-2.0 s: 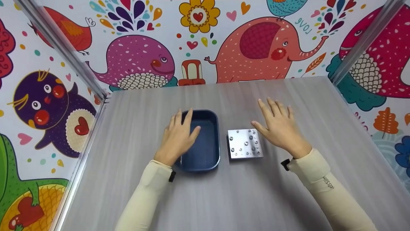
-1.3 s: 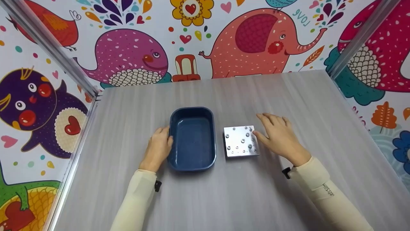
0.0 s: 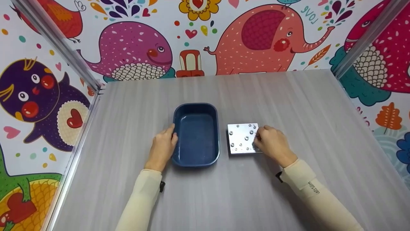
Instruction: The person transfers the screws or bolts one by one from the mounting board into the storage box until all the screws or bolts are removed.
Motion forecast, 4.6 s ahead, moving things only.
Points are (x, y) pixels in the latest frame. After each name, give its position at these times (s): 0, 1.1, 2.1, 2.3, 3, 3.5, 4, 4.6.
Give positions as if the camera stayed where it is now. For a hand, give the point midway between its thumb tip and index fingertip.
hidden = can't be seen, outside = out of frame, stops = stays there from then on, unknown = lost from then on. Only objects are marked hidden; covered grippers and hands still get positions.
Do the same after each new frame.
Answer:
small silver screw: hidden (242, 130) (194, 153) (185, 157) stops
right hand: (258, 141) (241, 132) (218, 141) (219, 140) (240, 136) (259, 142) (260, 150) (261, 150)

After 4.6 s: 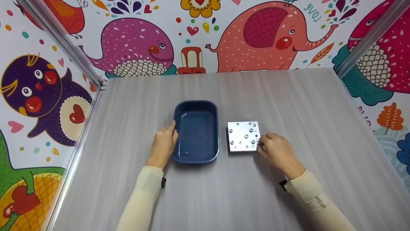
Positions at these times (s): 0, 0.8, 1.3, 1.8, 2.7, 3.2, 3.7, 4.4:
small silver screw: (259, 146) (255, 140) (234, 130) (215, 130) (197, 134) stops
right hand: (260, 148) (256, 142) (235, 133) (216, 132) (219, 132) (229, 129) (245, 124) (256, 126)

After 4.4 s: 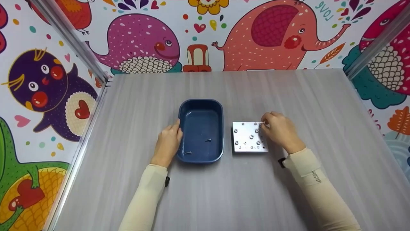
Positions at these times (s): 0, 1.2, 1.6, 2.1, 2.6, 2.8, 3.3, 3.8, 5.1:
small silver screw: (262, 124) (261, 123) (260, 122) (242, 124) (226, 130) (223, 130) (190, 146) stops
right hand: (262, 126) (262, 125) (258, 125) (243, 126) (227, 131) (225, 133) (225, 131) (232, 128) (244, 126)

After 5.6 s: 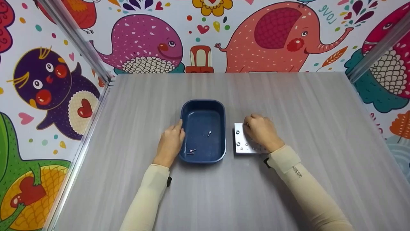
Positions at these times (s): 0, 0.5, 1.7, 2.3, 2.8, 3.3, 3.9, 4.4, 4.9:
long silver screw: (245, 123) (246, 122) (230, 123) (222, 126) (204, 131) stops
right hand: (246, 127) (247, 125) (230, 126) (223, 129) (227, 127) (238, 126) (257, 122) (262, 124) (257, 128)

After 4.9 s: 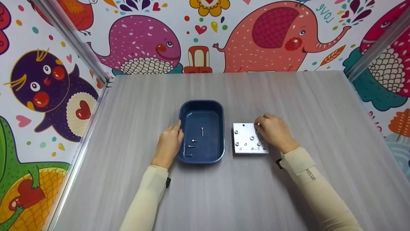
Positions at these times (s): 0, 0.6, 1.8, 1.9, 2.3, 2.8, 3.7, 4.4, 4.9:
long silver screw: (256, 124) (256, 124) (251, 123) (247, 123) (232, 124) (222, 128) (186, 132) stops
right hand: (256, 128) (257, 127) (253, 123) (250, 122) (234, 124) (225, 129) (230, 127) (244, 132) (246, 142)

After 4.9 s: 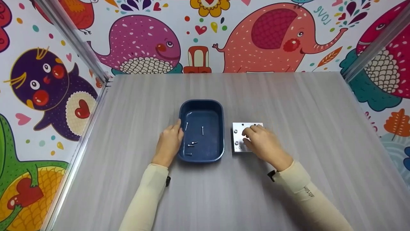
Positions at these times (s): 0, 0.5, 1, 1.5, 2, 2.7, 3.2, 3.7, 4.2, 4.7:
small silver screw: (244, 143) (244, 143) (244, 142) (244, 142) (245, 141) (234, 138) (221, 143) (190, 152) stops
right hand: (245, 141) (246, 146) (246, 146) (246, 147) (247, 143) (235, 141) (223, 147) (227, 145) (244, 142) (254, 144)

